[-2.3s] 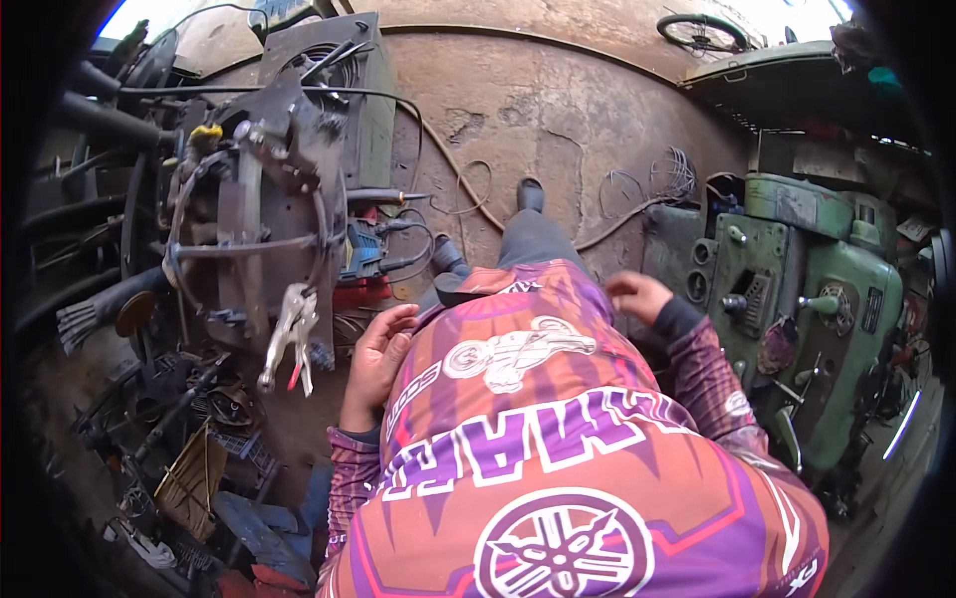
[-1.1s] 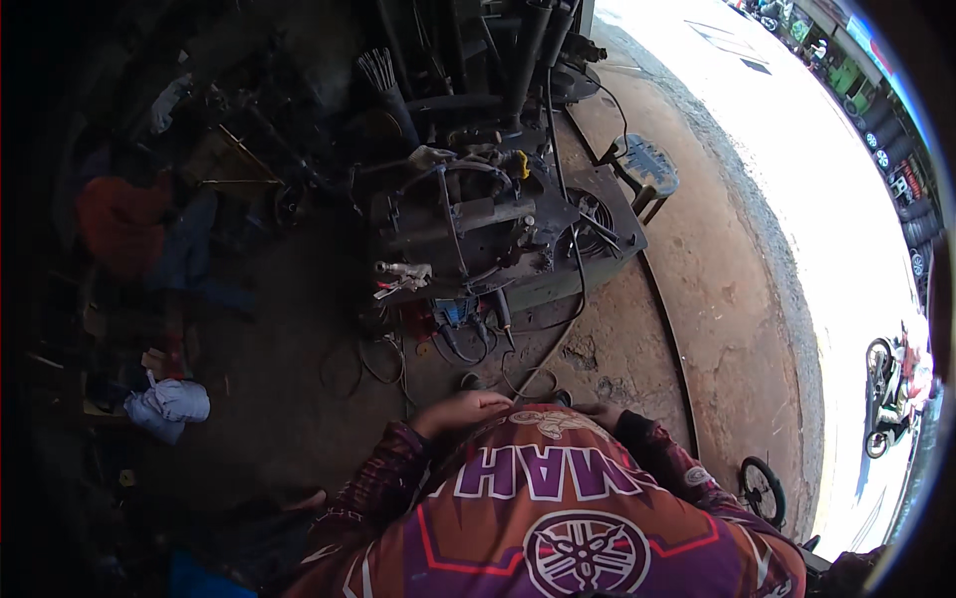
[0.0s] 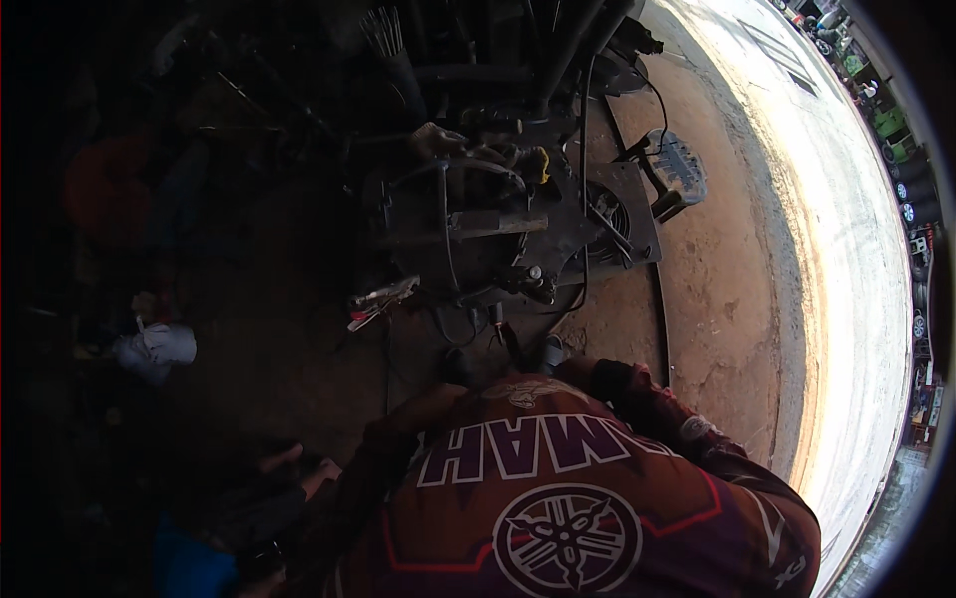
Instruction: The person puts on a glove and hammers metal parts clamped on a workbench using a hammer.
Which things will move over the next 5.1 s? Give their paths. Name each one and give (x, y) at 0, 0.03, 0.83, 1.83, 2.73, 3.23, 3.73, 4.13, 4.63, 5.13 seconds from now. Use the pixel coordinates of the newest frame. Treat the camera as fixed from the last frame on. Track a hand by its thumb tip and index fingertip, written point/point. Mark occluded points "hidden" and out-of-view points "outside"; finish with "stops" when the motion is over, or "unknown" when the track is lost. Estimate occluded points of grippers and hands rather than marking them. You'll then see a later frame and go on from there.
dark stained work glove with yellow cuff: (529, 161) (529, 161) (524, 169) hidden (503, 136) (522, 152) stops
left hand: (470, 401)/(476, 408) (472, 399)/(480, 406) (389, 397)/(381, 384) (437, 157)/(438, 149) (308, 105)/(303, 95) (671, 315)/(656, 217) (645, 328)/(638, 312) (643, 265)/(659, 260) (630, 261)/(641, 252) (645, 282)/(650, 261)
right hand: (550, 387)/(546, 386) (551, 386)/(546, 385) (519, 165)/(525, 148) (617, 103)/(614, 89) (524, 172)/(530, 155) (620, 332)/(649, 232) (666, 312)/(669, 300) (657, 307)/(658, 304) (640, 332)/(648, 322) (629, 342)/(645, 301)

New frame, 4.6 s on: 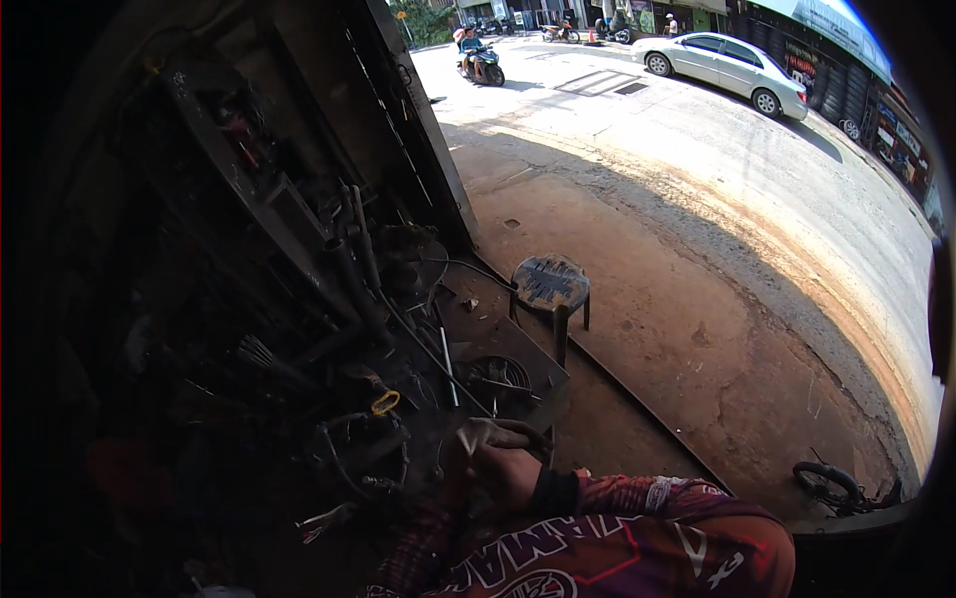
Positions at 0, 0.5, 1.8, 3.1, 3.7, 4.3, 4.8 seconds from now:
dark stained work glove with yellow cuff: (375, 392) (375, 392) (375, 392) (375, 392) (368, 373) (363, 422) (460, 523)
left hand: (464, 427)/(473, 413) (478, 435)/(485, 414) (540, 441)/(534, 431) (495, 456)/(493, 458) (440, 509)/(441, 505) (349, 537)/(359, 523) (448, 516)/(462, 520)
right hand: (477, 477)/(484, 466) (467, 489)/(462, 456) (514, 446)/(506, 435) (468, 477)/(467, 468) (376, 371)/(369, 363) (371, 380)/(366, 360) (484, 524)/(493, 511)

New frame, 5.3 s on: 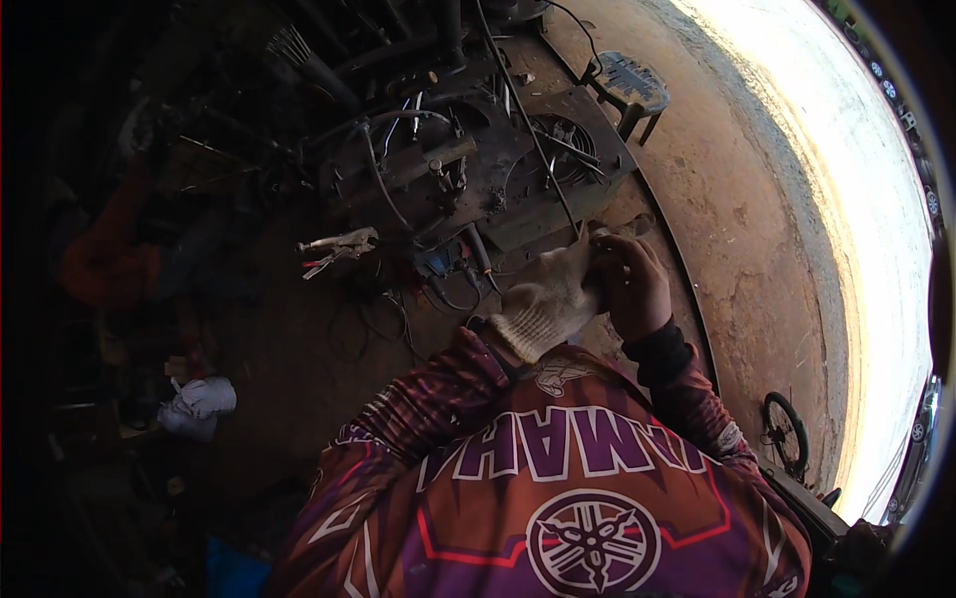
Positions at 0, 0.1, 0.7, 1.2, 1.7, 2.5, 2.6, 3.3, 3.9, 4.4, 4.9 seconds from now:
dark stained work glove with yellow cuff: (605, 254) (595, 266) (579, 272) (526, 239) (606, 197) (545, 203) (556, 203) (568, 226) (292, 114) (348, 131) (348, 131)
left hand: (610, 270)/(593, 259) (599, 269)/(585, 263) (571, 276)/(558, 279) (561, 264)/(559, 259) (540, 311)/(541, 299) (562, 257)/(558, 240) (569, 273)/(565, 260) (549, 228)/(547, 221) (289, 98)/(277, 88) (325, 120)/(317, 96) (286, 181)/(281, 173)
right hand: (607, 264)/(605, 242) (601, 265)/(601, 242) (586, 277)/(580, 270) (566, 297)/(568, 289) (619, 202)/(594, 183) (566, 217)/(550, 201) (586, 195)/(559, 183) (577, 228)/(570, 190) (559, 255)/(563, 236) (583, 233)/(586, 227) (569, 172)/(579, 162)

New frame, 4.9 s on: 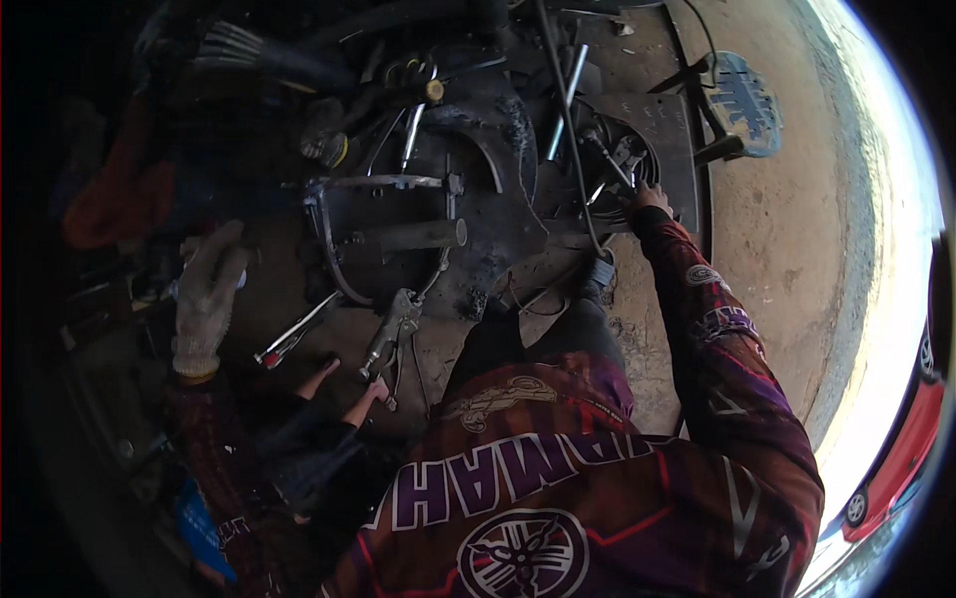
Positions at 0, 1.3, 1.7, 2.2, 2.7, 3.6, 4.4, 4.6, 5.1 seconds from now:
ball-peen hammer: (611, 161) (443, 293) (358, 503) (390, 293) (450, 281) (473, 283) (159, 250) (227, 279) (274, 272)
left hand: (240, 254)/(237, 228) (335, 224)/(358, 212) (356, 249)/(360, 226) (350, 249)/(355, 225) (352, 244)/(356, 219) (342, 247)/(346, 220) (172, 289)/(178, 250) (247, 298)/(253, 274) (308, 304)/(304, 293)
right hand: (622, 199)/(641, 188) (511, 313)/(532, 321) (472, 426)/(506, 343) (491, 343)/(520, 320) (517, 309)/(539, 308) (533, 312)/(553, 308) (283, 270)/(255, 234) (451, 241)/(441, 209) (475, 237)/(465, 210)

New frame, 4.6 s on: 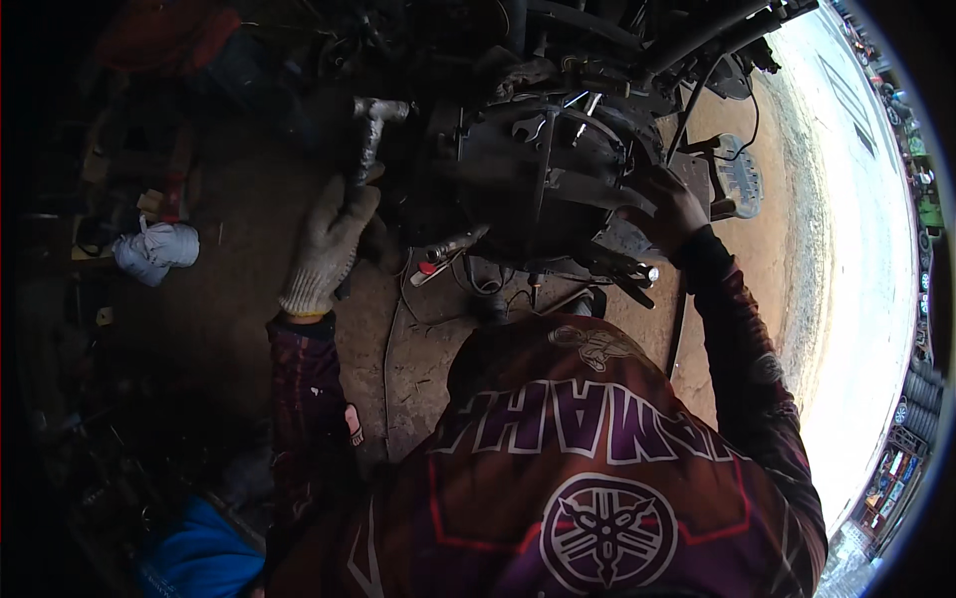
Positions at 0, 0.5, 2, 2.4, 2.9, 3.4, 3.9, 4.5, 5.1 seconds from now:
ball-peen hammer: (369, 147) (409, 179) (357, 175) (373, 155) (428, 178) (416, 53) (691, 146) (669, 212) (635, 232)
left hand: (370, 189)/(377, 169) (399, 245)/(391, 233) (379, 219)/(368, 199) (394, 221)/(381, 200) (398, 228)/(384, 219) (431, 71)/(459, 35) (732, 52)/(743, 42) (457, 169)/(447, 154) (460, 172)/(444, 155)
right hand: (626, 204)/(626, 176) (618, 213)/(618, 188) (617, 217)/(619, 191) (617, 215)/(618, 190) (615, 215)/(615, 192) (639, 138)/(634, 93) (681, 114)/(678, 86) (670, 233)/(662, 244) (638, 264)/(648, 268)

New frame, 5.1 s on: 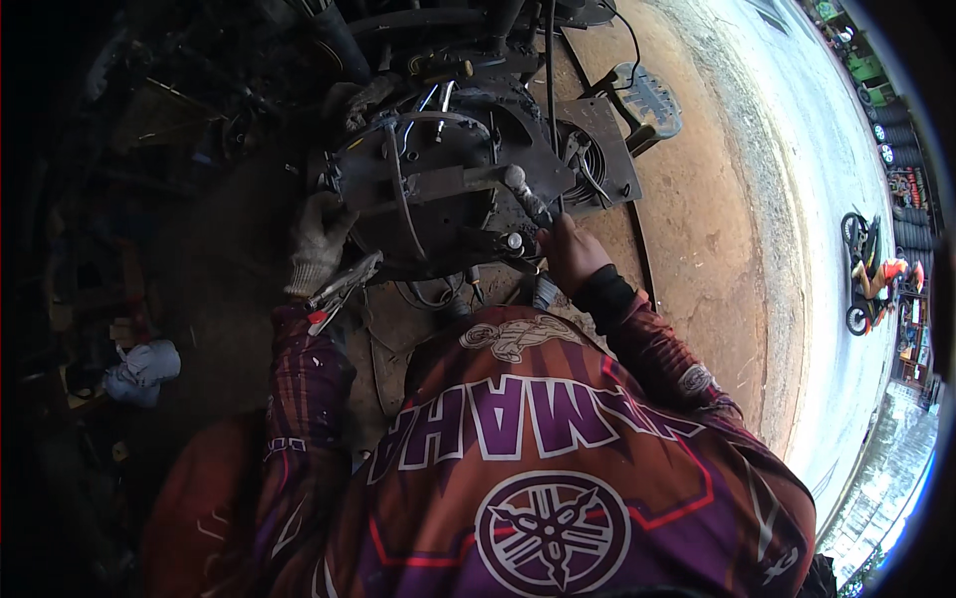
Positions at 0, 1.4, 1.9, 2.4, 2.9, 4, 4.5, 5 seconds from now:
ball-peen hammer: (530, 202) (464, 59) (240, 226) (320, 236) (321, 241) (266, 200) (550, 93) (594, 240)
left hand: (352, 211)/(334, 201) (317, 156)/(310, 110) (261, 304)/(259, 278) (315, 303)/(320, 288) (316, 309)/(317, 307) (269, 289)/(268, 272) (438, 122)/(450, 65) (347, 218)/(337, 202)
right hand: (543, 232)/(558, 231) (457, 59)/(434, 10) (513, 167)/(505, 145) (517, 183)/(512, 157) (517, 183)/(512, 158) (515, 177)/(512, 152) (624, 17)/outside (601, 269)/(587, 278)

